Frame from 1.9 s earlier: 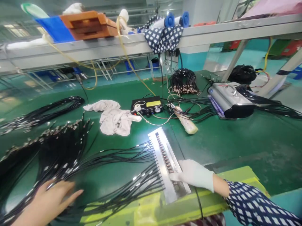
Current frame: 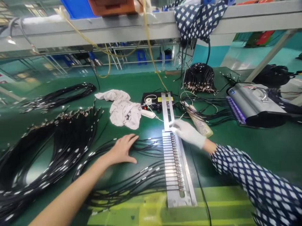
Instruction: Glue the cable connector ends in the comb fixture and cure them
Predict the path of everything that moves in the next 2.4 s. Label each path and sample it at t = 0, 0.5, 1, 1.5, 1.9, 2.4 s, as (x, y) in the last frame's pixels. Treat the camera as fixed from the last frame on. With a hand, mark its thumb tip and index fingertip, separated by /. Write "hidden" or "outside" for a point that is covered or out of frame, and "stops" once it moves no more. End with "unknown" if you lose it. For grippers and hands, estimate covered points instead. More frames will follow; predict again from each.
bundle of black cables: (87, 166) (82, 175) (87, 172) (84, 171) (85, 177) (89, 178)
left hand: (138, 159)/(139, 136) (133, 151)/(125, 153) (132, 148)/(121, 154) (135, 185)/(135, 164) (142, 193)/(139, 191) (149, 178)/(140, 192)
right hand: (171, 128)/(168, 125) (180, 139)/(176, 131) (179, 140)/(177, 128) (179, 140)/(176, 129) stops

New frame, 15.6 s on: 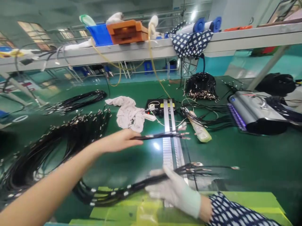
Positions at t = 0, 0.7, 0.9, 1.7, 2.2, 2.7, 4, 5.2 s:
metal comb fixture with hinged lid: (174, 162) (174, 167) (174, 173) (173, 177) stops
bundle of black cables: (90, 188) (97, 164) (94, 168) (87, 170) stops
left hand: (141, 144)/(135, 146) (159, 146)/(154, 148) (157, 149)/(152, 156) (158, 161)/(157, 161) (160, 148)/(165, 148) (158, 150)/(165, 149) (158, 151)/(163, 148) (160, 152)/(165, 151)
right hand: (163, 160)/(152, 172) (173, 198)/(174, 201) (168, 210)/(170, 213) (186, 147)/(183, 148) stops

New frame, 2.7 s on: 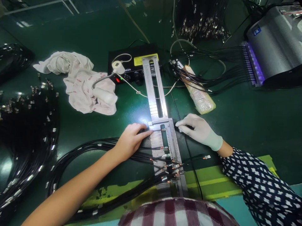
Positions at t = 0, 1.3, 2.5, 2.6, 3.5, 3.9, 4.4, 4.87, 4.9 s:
left hand: (144, 135)/(153, 131) (143, 139)/(150, 134) (146, 138)/(154, 134) (147, 138)/(154, 135) (148, 159)/(146, 159) (148, 147)/(150, 149) (151, 141)/(155, 139) (147, 143)/(157, 137) (146, 143)/(157, 137)

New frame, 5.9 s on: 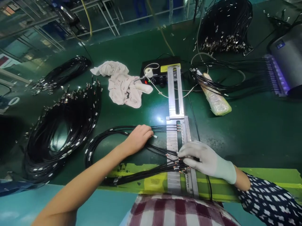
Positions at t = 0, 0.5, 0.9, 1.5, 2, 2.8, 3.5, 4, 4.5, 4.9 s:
left hand: (151, 135)/(153, 135) (172, 139)/(173, 137) (163, 138)/(169, 136) (162, 135)/(172, 133) (161, 140)/(169, 135) (144, 143)/(148, 143) (154, 148)/(158, 148) (155, 137)/(167, 135) (158, 136)/(168, 134) (159, 138)/(168, 134)
right hand: (184, 158)/(178, 158) (192, 155)/(186, 150) (199, 131)/(195, 131) (199, 131)/(194, 132) (199, 130)/(194, 131) (200, 130)/(194, 131) (199, 131)/(194, 131) (199, 131)/(194, 131) (193, 139)/(185, 137) (194, 140)/(184, 137)

